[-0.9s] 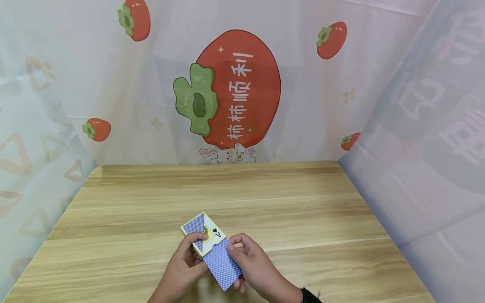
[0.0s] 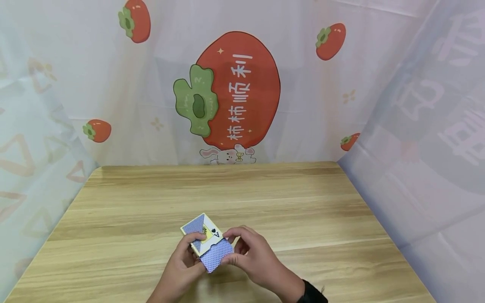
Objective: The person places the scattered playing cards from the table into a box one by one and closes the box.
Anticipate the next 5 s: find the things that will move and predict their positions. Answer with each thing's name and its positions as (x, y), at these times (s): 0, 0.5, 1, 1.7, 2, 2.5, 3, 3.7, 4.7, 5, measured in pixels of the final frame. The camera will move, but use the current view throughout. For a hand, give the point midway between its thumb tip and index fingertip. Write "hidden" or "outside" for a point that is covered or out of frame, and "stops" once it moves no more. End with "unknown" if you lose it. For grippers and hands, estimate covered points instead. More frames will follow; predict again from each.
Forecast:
blue and yellow playing card box: (202, 234) (203, 235) (208, 237) (228, 253) (232, 254) (235, 222) (234, 224) stops
left hand: (204, 251) (205, 251) (210, 252) (217, 255) (223, 234) (223, 202) (225, 204) (225, 208) stops
right hand: (218, 251) (216, 253) (213, 244) (228, 237) (225, 228) (233, 190) (237, 194) (236, 201) stops

